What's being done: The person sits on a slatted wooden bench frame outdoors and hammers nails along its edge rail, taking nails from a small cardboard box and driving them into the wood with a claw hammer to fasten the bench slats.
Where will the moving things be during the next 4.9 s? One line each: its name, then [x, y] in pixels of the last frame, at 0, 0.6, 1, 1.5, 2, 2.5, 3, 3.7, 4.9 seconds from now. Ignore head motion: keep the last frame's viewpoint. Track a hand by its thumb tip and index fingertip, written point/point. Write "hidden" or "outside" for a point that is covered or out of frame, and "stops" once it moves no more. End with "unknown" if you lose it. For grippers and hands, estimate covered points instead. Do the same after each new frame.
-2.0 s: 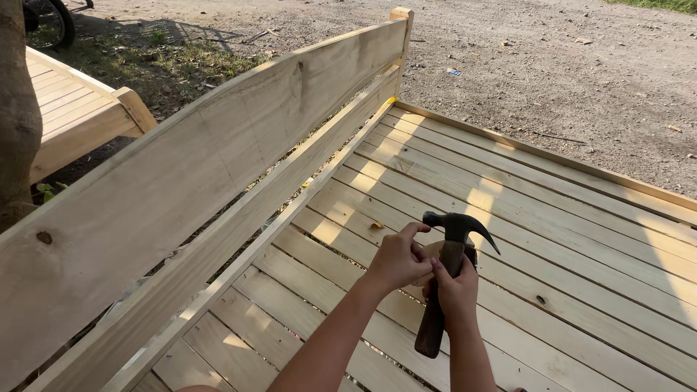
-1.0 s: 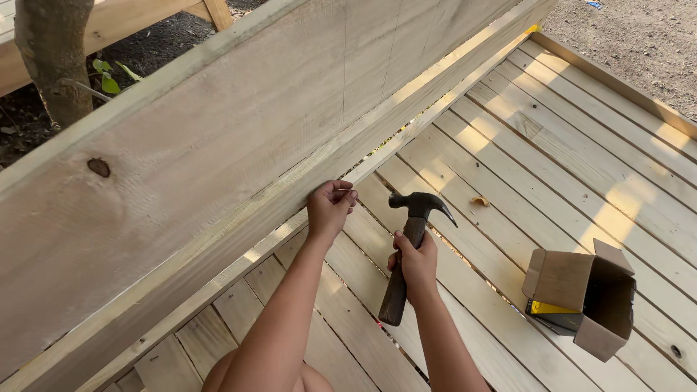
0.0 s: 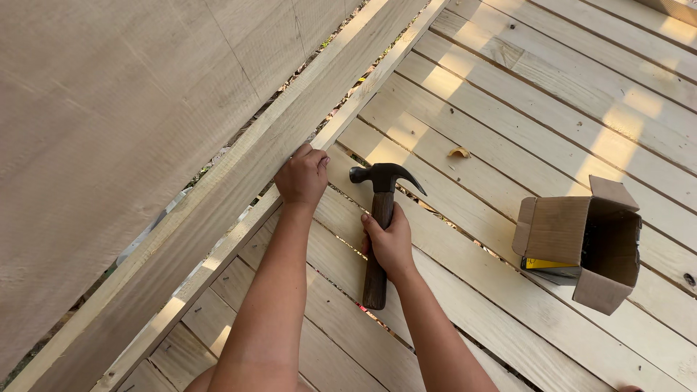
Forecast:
claw hammer with dark wooden handle: [381, 220] [384, 219] [387, 219] [385, 211] [378, 187] [366, 191] [382, 201] [374, 199] [373, 181]
left hand: [327, 158]/[324, 161] [332, 160]/[326, 163] [336, 160]/[330, 166] [338, 160]/[332, 166] [340, 160]/[330, 166] [333, 161]/[332, 166] [341, 164]/[329, 170] [354, 212]/[347, 178] [362, 211]/[354, 177]
right hand: [363, 215]/[374, 213] [366, 215]/[376, 210] [369, 215]/[379, 214] [369, 202]/[379, 206] [361, 183]/[374, 181] [352, 189]/[366, 184] [366, 194]/[379, 194] [359, 195]/[372, 185] [354, 178]/[370, 176]

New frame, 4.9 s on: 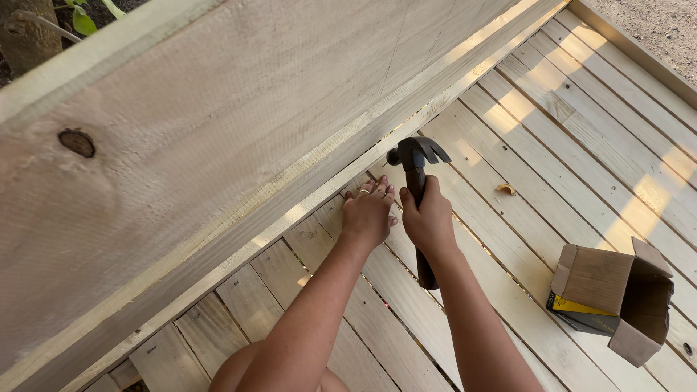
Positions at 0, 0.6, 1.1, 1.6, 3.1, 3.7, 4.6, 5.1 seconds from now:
claw hammer with dark wooden handle: [418, 196] [419, 202] [440, 211] [424, 218] [563, 291] [616, 260] [611, 254] [613, 246]
left hand: [392, 222]/[391, 188] [392, 222]/[392, 187] [389, 221]/[387, 190] [389, 223]/[378, 214] [564, 221]/[547, 244] [659, 231]/[636, 234] [595, 275]/[599, 256] [570, 253]/[570, 239]
right hand: [401, 190]/[414, 191] [405, 192]/[418, 194] [425, 203]/[436, 209] [412, 212]/[424, 216] [546, 307]/[541, 254] [613, 273]/[614, 225] [587, 245]/[593, 236] unknown

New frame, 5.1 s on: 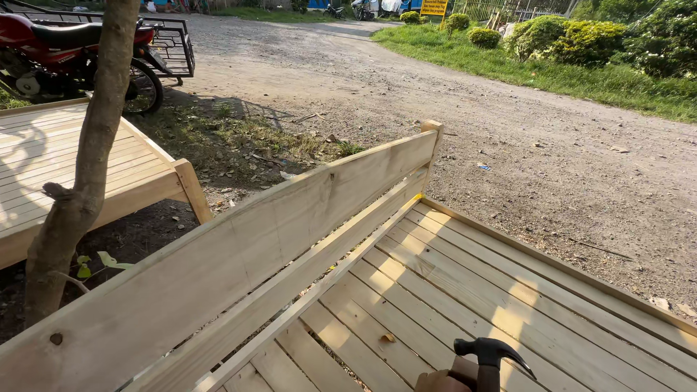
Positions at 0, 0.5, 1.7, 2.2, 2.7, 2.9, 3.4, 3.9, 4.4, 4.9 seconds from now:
claw hammer with dark wooden handle: [506, 381] [507, 373] [383, 349] [355, 354] [359, 370] [359, 372] [357, 374] [359, 372] [359, 370] [339, 347]
small metal nail: hidden hidden [357, 363] [320, 344] [311, 322] [314, 319] hidden hidden hidden hidden
left hand: outside/[460, 379] [473, 389]/[467, 379] [356, 362]/[355, 358] [321, 347]/[322, 342] [313, 320]/[312, 320] [312, 319]/[312, 321] [311, 325]/[310, 328] [319, 325]/[315, 326] [325, 323]/[318, 329] [325, 324]/[317, 329]

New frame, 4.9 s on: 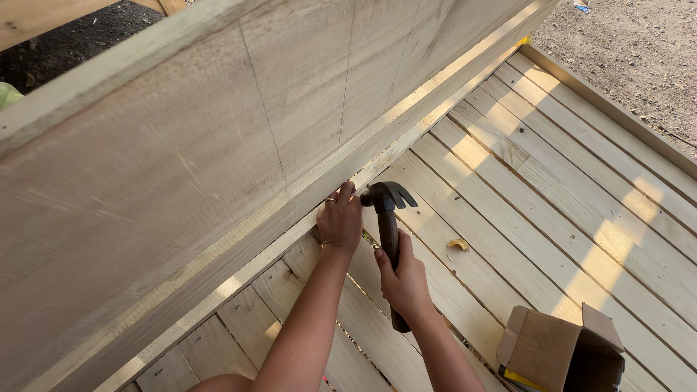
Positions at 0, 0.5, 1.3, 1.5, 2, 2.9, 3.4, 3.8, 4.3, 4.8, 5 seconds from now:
claw hammer with dark wooden handle: [390, 242] [396, 251] [422, 290] [415, 285] [382, 228] [522, 274] [551, 278] [573, 300] [570, 302] [603, 308] [606, 310]
left hand: [363, 203]/[353, 208] [364, 203]/[354, 208] [401, 251]/[396, 219] [397, 254]/[393, 223] [386, 258]/[385, 226] [512, 294]/[518, 288] [524, 287]/[520, 290] [530, 314]/[521, 323] [529, 291]/[532, 304] [549, 310]/[543, 312] [555, 313]/[543, 310]
right hand: [380, 248]/[393, 229] [384, 259]/[395, 245] [410, 287]/[412, 289] [403, 282]/[406, 275] [372, 239]/[388, 218] [503, 282]/[505, 271] [525, 288]/[530, 277] [545, 307]/[550, 297] [546, 306]/[550, 299] [577, 306]/[579, 303] [574, 304]/[580, 303]

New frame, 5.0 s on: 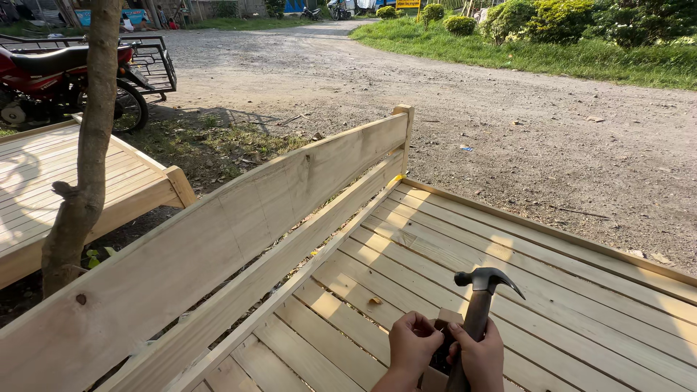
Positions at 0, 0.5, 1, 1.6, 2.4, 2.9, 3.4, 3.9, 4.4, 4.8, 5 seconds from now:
claw hammer with dark wooden handle: [474, 321] [431, 326] [369, 336] [360, 309] [362, 314] [363, 314] [363, 314] [363, 314] [352, 299] [347, 292] [345, 295]
small metal nail: hidden [398, 340] [318, 321] [315, 289] [324, 276] stops
left hand: [440, 331]/[432, 331] [409, 344]/[403, 334] [321, 325]/[323, 307] [315, 295]/[320, 290] [324, 280]/[323, 279] [323, 282]/[324, 283] [322, 282]/[323, 284] [327, 285]/[323, 287] stops
right hand: [452, 322]/[461, 323] [410, 335]/[421, 329] [356, 339]/[364, 332] [351, 312]/[358, 315] [352, 316]/[358, 318] [352, 315]/[357, 318] [352, 316]/[358, 317] [352, 315]/[358, 318] [343, 303]/[352, 297] [338, 296]/[347, 290] [338, 299]/[346, 296]

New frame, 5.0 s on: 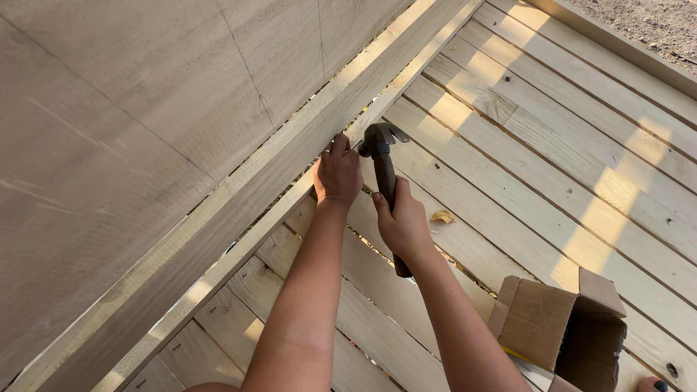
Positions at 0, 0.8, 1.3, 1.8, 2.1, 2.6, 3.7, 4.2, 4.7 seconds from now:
claw hammer with dark wooden handle: [388, 187] [421, 219] [400, 180] [388, 190] [443, 227] [622, 294] [643, 270] [610, 258] [666, 282]
left hand: [356, 158]/[351, 162] [381, 206]/[376, 176] [382, 208]/[377, 176] [380, 208]/[377, 181] [388, 210]/[392, 193] [519, 273]/[524, 270] [557, 219]/[561, 215] [577, 243]/[575, 241] [591, 255]/[590, 251]
right hand: [378, 195]/[388, 188] [411, 218]/[413, 225] [382, 192]/[391, 180] [379, 198]/[388, 193] [432, 222]/[432, 230] [589, 298]/[604, 282] [617, 278]/[622, 265] [584, 263]/[598, 250] [638, 273]/[643, 277]

